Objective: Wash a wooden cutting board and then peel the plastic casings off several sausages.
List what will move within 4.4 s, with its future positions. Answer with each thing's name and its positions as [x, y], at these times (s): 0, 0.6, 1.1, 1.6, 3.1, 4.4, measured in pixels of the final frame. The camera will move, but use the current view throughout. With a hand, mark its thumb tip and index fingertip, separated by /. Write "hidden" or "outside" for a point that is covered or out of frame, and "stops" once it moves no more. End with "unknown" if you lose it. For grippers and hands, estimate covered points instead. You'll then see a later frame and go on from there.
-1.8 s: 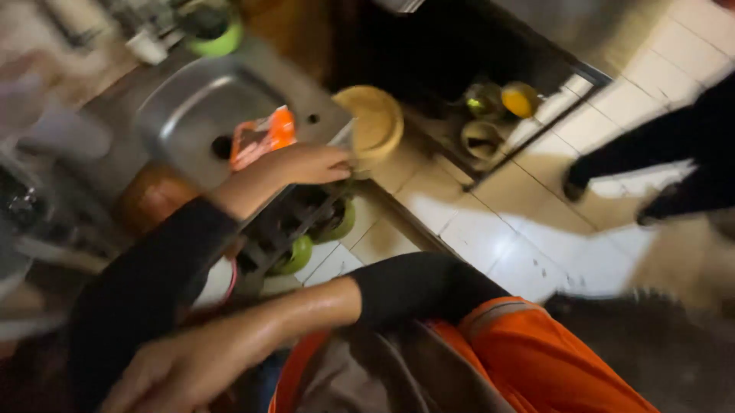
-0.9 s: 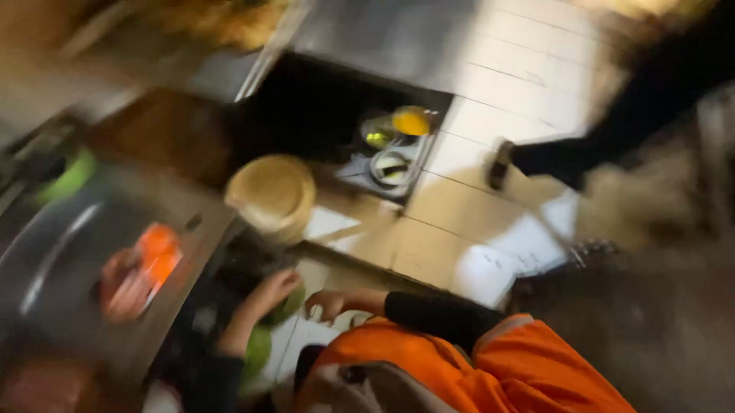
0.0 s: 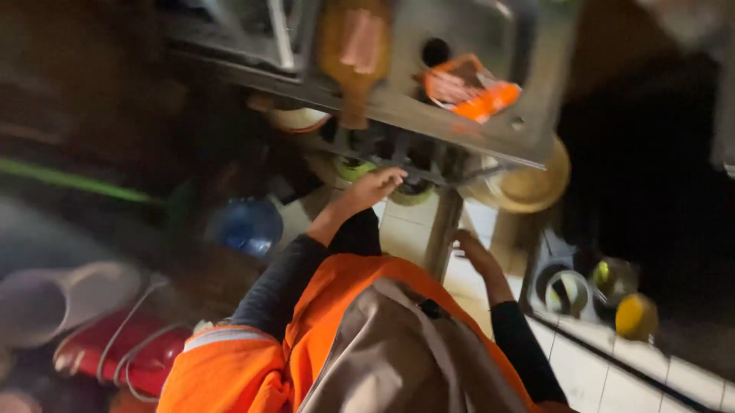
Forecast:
pink sausage: hidden hidden hidden hidden [446, 78] [429, 19]
left hand: [376, 164]/[376, 152] [346, 51]/[341, 16] [339, 51]/[333, 15] [340, 46]/[330, 8] [364, 71]/[357, 35] [424, 14]/[421, 3]
right hand: [422, 211]/[418, 207] [374, 95]/[367, 92] [425, 101]/[420, 98] [433, 96]/[428, 92] [441, 85]/[441, 72] [418, 34]/[418, 19]

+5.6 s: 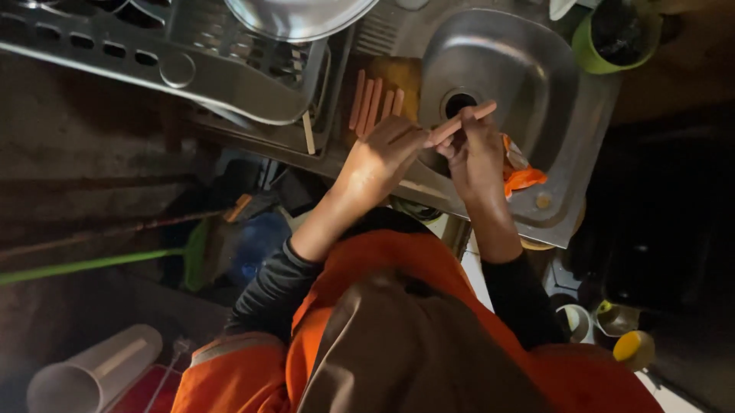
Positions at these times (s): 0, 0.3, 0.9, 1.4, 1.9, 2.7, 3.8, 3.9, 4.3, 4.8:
pink sausage: [462, 122] [486, 123] [496, 132] [532, 107] [549, 108] [557, 97] [527, 117] [518, 118] [485, 131] [423, 120]
clear plastic sausage casing: hidden hidden hidden hidden hidden hidden hidden hidden [442, 89] [397, 81]
left hand: [428, 140]/[431, 138] [448, 138]/[449, 133] [480, 177]/[480, 163] [490, 156]/[494, 131] [495, 130]/[496, 129] [486, 147]/[497, 140] [497, 117]/[491, 111] [491, 112]/[475, 108] [440, 81]/[440, 78] [379, 81]/[370, 65]
right hand: [475, 110]/[459, 115] [477, 113]/[474, 118] [472, 132]/[449, 109] [505, 101]/[487, 89] [519, 96]/[520, 97] [504, 120]/[519, 75] [500, 110]/[503, 75] [495, 123]/[491, 81] [466, 166]/[458, 120] [412, 143]/[417, 120]

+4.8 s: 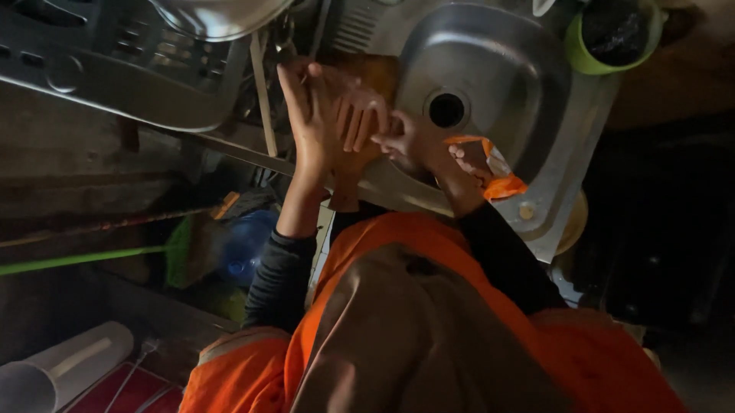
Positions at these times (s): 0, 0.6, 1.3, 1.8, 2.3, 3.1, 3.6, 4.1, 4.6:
pink sausage: hidden hidden [468, 141] [466, 133] [465, 129] [467, 150] [456, 139] [471, 116] [455, 120]
left hand: [321, 82]/[313, 64] [407, 129]/[405, 123] [449, 154]/[449, 130] [461, 131]/[468, 121] [451, 130]/[455, 117] [441, 147]/[459, 129] [452, 128]/[447, 141] [437, 125]/[439, 123] [441, 118]/[439, 120]
right hand: [382, 146]/[389, 122] [442, 160]/[438, 147] [478, 145]/[476, 132] [462, 141]/[461, 127] [467, 135]/[459, 124] [465, 139]/[464, 152] [456, 158]/[459, 141] [468, 127]/[478, 109] [464, 132]/[461, 119]

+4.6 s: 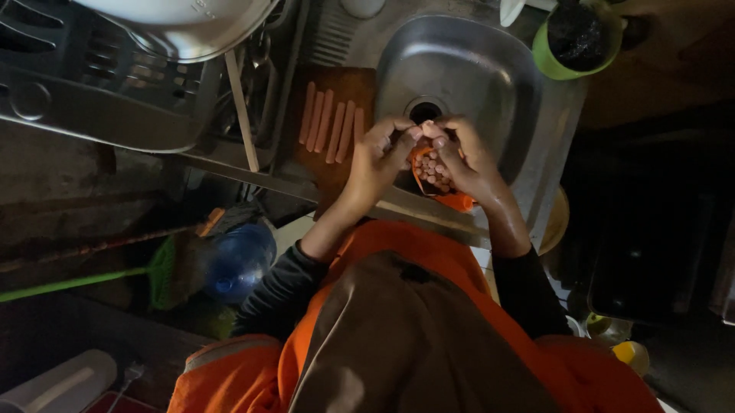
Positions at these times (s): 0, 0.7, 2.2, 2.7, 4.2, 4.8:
pink sausage: [432, 131] [434, 145] [447, 134] [448, 134] [423, 124] [423, 126]
left hand: [418, 130]/[417, 131] [430, 144]/[431, 150] [433, 164]/[421, 142] [410, 146]/[415, 146] [397, 114]/[393, 107] [387, 119]/[393, 113]
right hand: [441, 142]/[439, 129] [436, 155]/[443, 137] [461, 105]/[465, 104] [475, 102]/[482, 108] [451, 142]/[462, 142] [458, 135]/[463, 134]

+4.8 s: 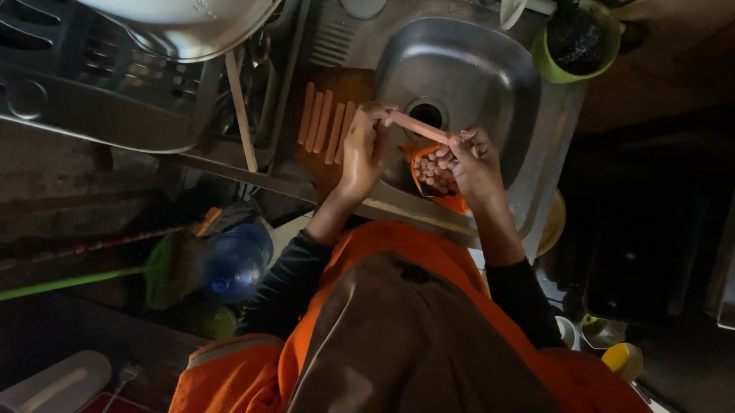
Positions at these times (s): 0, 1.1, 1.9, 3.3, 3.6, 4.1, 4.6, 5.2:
pink sausage: [421, 127] [435, 118] [426, 130] [404, 123] [403, 123] [416, 123] [420, 114] [364, 129]
clear plastic sausage casing: hidden hidden hidden hidden hidden [354, 88] [300, 126] [304, 170]
left hand: [386, 120]/[392, 115] [348, 97]/[349, 90] [397, 103]/[389, 113] [371, 88]/[371, 93] [369, 89]/[370, 92] [330, 82]/[331, 74] [266, 92]/[280, 111] [259, 138]/[262, 148]
right hand: [457, 137]/[462, 136] [458, 141]/[463, 146] [452, 152]/[462, 146] [426, 147]/[434, 146] [424, 143]/[431, 143] [441, 149]/[450, 141] [435, 127]/[443, 129] [362, 154]/[367, 135]

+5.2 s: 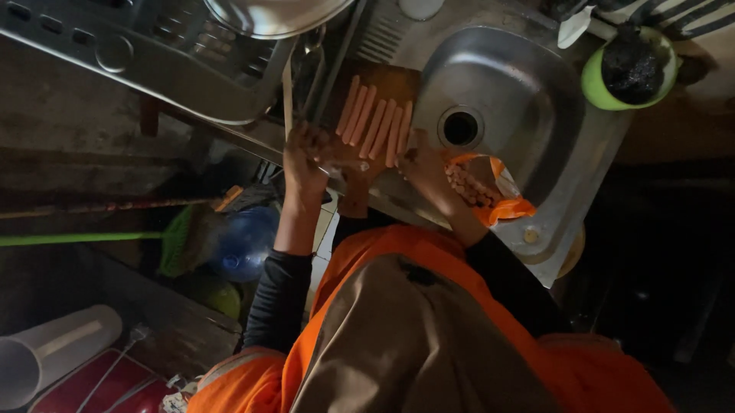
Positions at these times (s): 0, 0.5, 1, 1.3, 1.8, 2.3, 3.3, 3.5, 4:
pink sausage: hidden hidden hidden hidden hidden [494, 167] [493, 155] [507, 145] [477, 135]
clear plastic sausage casing: [340, 161] [394, 156] hidden hidden hidden hidden hidden hidden hidden
left hand: [301, 123]/[303, 133] [368, 105]/[373, 90] [453, 175]/[451, 132] [473, 190]/[487, 185] [503, 180]/[492, 191] [489, 163]/[489, 157] [472, 148]/[476, 135] [467, 159]/[465, 147] [489, 166]/[487, 150]
right hand: [399, 152]/[405, 135] [415, 130]/[394, 129] [454, 144]/[459, 147] [521, 141]/[531, 138] [522, 154]/[529, 137] [513, 171]/[517, 146] [508, 162]/[510, 150] [530, 128]/[513, 140] [480, 140]/[470, 125]

